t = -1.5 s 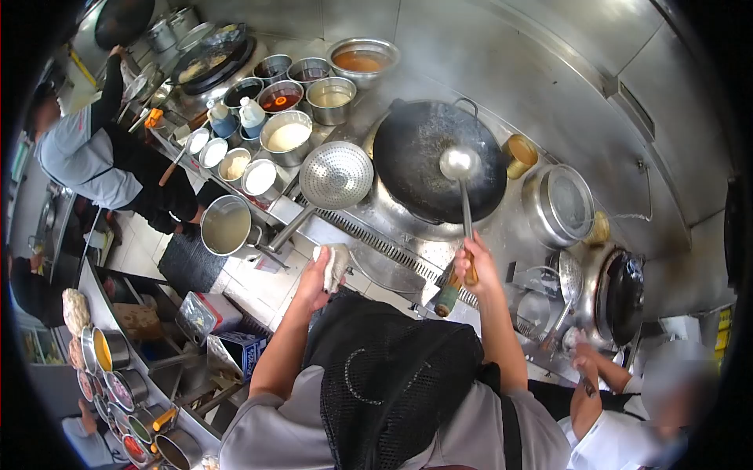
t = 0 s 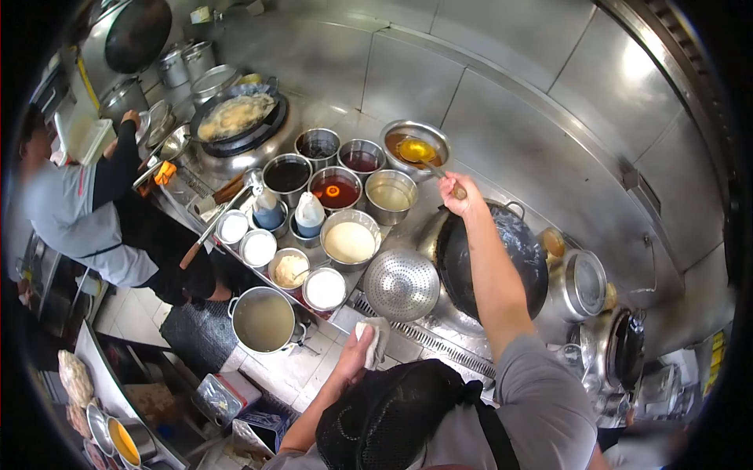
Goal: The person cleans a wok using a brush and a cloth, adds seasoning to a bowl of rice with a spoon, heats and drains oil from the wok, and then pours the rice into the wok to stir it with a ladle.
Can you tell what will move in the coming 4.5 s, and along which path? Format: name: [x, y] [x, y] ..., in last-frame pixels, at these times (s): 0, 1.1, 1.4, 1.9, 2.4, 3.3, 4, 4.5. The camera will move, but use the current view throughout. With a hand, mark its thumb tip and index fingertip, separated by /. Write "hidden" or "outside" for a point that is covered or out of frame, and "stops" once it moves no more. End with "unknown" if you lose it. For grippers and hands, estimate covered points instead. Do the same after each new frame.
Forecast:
long steel ladle with wooden grip: [433, 168] [538, 302] [540, 335] [525, 302] [510, 320] [535, 311] [536, 327] [538, 309]
white folded cloth: [375, 338] [452, 398] [443, 400] [445, 389] [432, 359] [457, 387] [442, 377] [415, 336]
left hand: [368, 324]/[375, 322] [452, 385]/[456, 380] [442, 388]/[445, 383] [445, 375]/[447, 370] [433, 343]/[428, 340] [455, 374]/[455, 369] [439, 362]/[441, 359] [416, 322]/[416, 322]
right hand: [447, 167]/[448, 173] [542, 351]/[549, 331] [541, 383]/[545, 365] [523, 348]/[531, 331] [541, 356]/[531, 352] [539, 346]/[534, 338] [546, 364]/[540, 348] [542, 375]/[549, 353]

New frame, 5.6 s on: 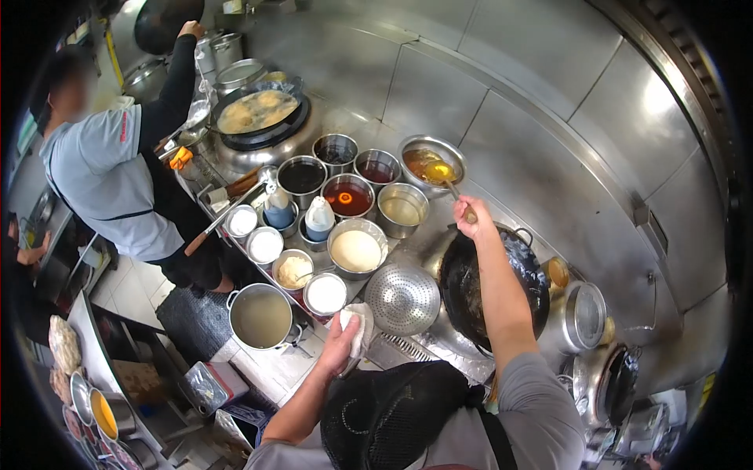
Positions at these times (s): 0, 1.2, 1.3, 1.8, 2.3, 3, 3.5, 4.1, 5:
long steel ladle with wooden grip: [451, 187] [530, 327] [533, 328] [521, 366] [525, 328] [513, 324] [532, 364] [542, 346] [524, 358]
white folded cloth: [358, 328] [442, 415] [439, 416] [434, 412] [413, 395] [449, 373] [481, 355] [475, 350] [472, 349]
left hand: [353, 315]/[356, 307] [442, 403]/[446, 400] [440, 404]/[444, 401] [433, 399]/[437, 397] [414, 381]/[417, 378] [448, 354]/[456, 360] [492, 344]/[486, 342] [484, 341]/[481, 339] [481, 337]/[474, 336]
right hand: [462, 192]/[462, 197] [525, 373]/[530, 353] [528, 378]/[538, 358] [535, 404]/[531, 389] [515, 379]/[526, 362] [511, 373]/[514, 357] [542, 408]/[538, 392] [534, 398]/[541, 380] [538, 402]/[536, 387]

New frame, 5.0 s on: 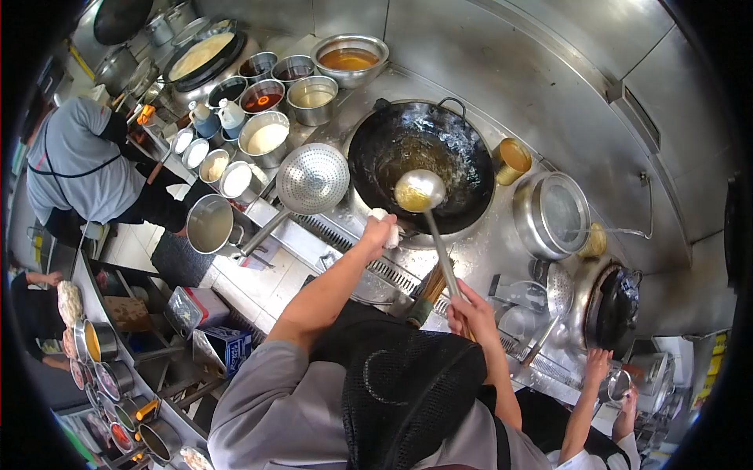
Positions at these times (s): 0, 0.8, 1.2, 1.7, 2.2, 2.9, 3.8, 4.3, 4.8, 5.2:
long steel ladle with wooden grip: [434, 231] [424, 222] [450, 219] [437, 197] [425, 192] [444, 180] [467, 204] [420, 42] outside outside
white folded cloth: [387, 228] [387, 226] [388, 227] [388, 228] [388, 227] [386, 230] [358, 217] [338, 146] [294, 88] [285, 72]
large black wok: [420, 167] [420, 167] [420, 167] [420, 167] [420, 167] [420, 167] [404, 156] [379, 89] [311, 44] [287, 33]
left hand: [394, 212]/[390, 214] [391, 207]/[385, 212] [390, 209]/[384, 213] [391, 209]/[382, 212] [392, 214]/[383, 215] [392, 213]/[388, 217] [370, 209]/[369, 205] [349, 138]/[348, 136] [300, 78]/[297, 76] [287, 62]/[284, 60]
right hand: [457, 297]/[462, 278] [456, 280]/[451, 264] [455, 274]/[459, 258] [452, 243]/[448, 232] [452, 228]/[445, 222] [442, 246]/[454, 222] [431, 306]/[451, 280] [413, 124]/[422, 90] [345, 22]/[342, 8] outside

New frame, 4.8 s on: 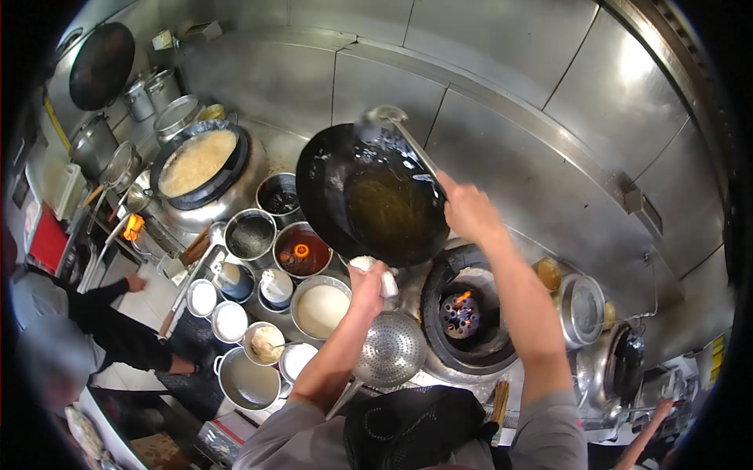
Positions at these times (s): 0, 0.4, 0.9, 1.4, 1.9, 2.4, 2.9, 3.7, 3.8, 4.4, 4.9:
long steel ladle with wooden grip: [412, 143] [372, 113] [376, 101] [432, 94] [487, 111] [517, 149] [532, 175] [556, 235] [546, 263] [547, 331] [567, 335]
white folded cloth: [378, 274] [354, 242] [361, 220] [352, 198] [366, 193] [377, 189] [376, 195] [443, 367] [449, 385] [454, 385] outside
large black wok: [374, 194] [338, 171] [335, 154] [358, 122] [396, 111] [441, 116] [449, 128] [471, 284] [479, 309] stops
left hand: [385, 260]/[376, 254] [355, 228]/[349, 223] [364, 203]/[343, 203] [373, 201]/[342, 189] [384, 203]/[350, 177] [386, 207]/[355, 174] [382, 213]/[353, 178] [452, 365]/[446, 351] [458, 382]/[451, 370] [459, 375]/[444, 377] outside/[294, 469]
right hand: [455, 202]/[445, 174] [413, 146]/[397, 131] [399, 136]/[395, 141] [442, 138]/[439, 110] [494, 168]/[501, 139] [515, 194]/[530, 167] [525, 221]/[542, 190] [521, 327]/[542, 298] [520, 349]/[537, 324] [521, 400]/[536, 379] [492, 392]/[501, 375]

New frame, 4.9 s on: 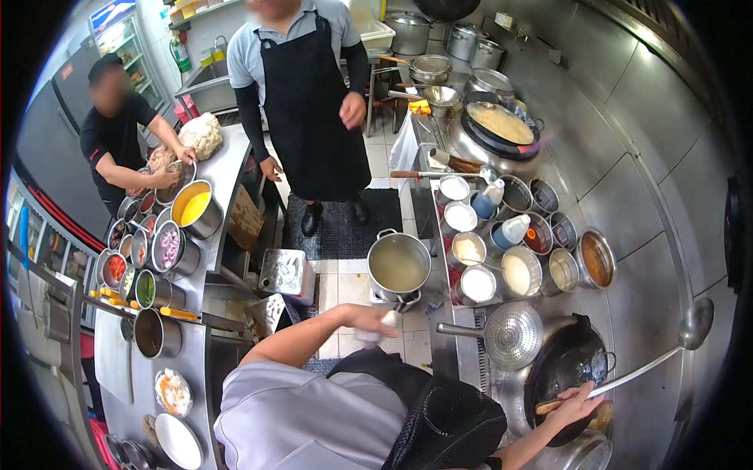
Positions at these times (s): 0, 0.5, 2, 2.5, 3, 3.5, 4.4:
long steel ladle with wooden grip: [653, 363] [621, 373] [612, 300] [596, 275] [598, 275] [607, 275] [608, 272]
white folded cloth: [379, 327] hidden [330, 330] hidden hidden hidden [315, 381]
left hand: [398, 334]/[391, 330] [304, 360]/[297, 365] [347, 332]/[343, 330] [333, 355]/[330, 354] [336, 360]/[334, 359] [338, 364]/[335, 363] [330, 376]/[325, 376]
right hand: [593, 379]/[599, 379] [567, 391]/[570, 392] [585, 318]/[586, 317] [583, 293]/[591, 291] [587, 286]/[587, 286] [599, 285]/[598, 289] [600, 284]/[600, 286]

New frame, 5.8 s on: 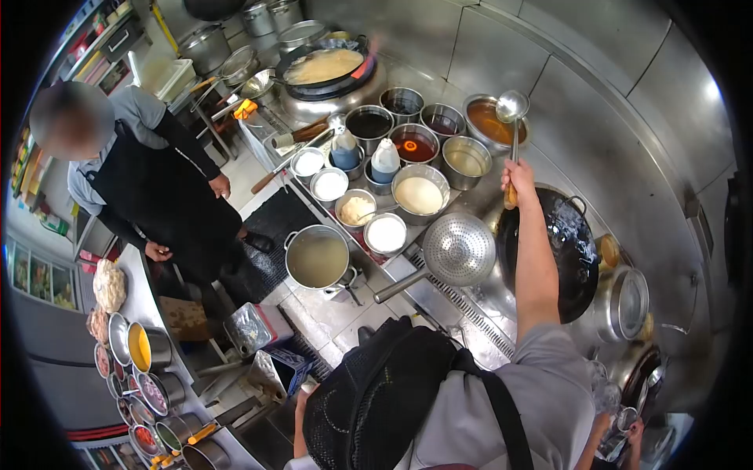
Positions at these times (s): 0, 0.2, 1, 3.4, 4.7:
long steel ladle with wooden grip: [515, 137] [516, 139] [541, 205] hidden [562, 303]
white folded cloth: [308, 387] [309, 382] [313, 357] [453, 302] [453, 302]
left hand: [321, 378]/[318, 377] [320, 379]/[318, 378] [324, 361]/[314, 361] [326, 421]/[313, 414] outside
right hand: [506, 157]/[508, 158] [506, 157]/[508, 158] [562, 235]/[551, 243] [518, 326]/[516, 326] [560, 316]/[558, 319]

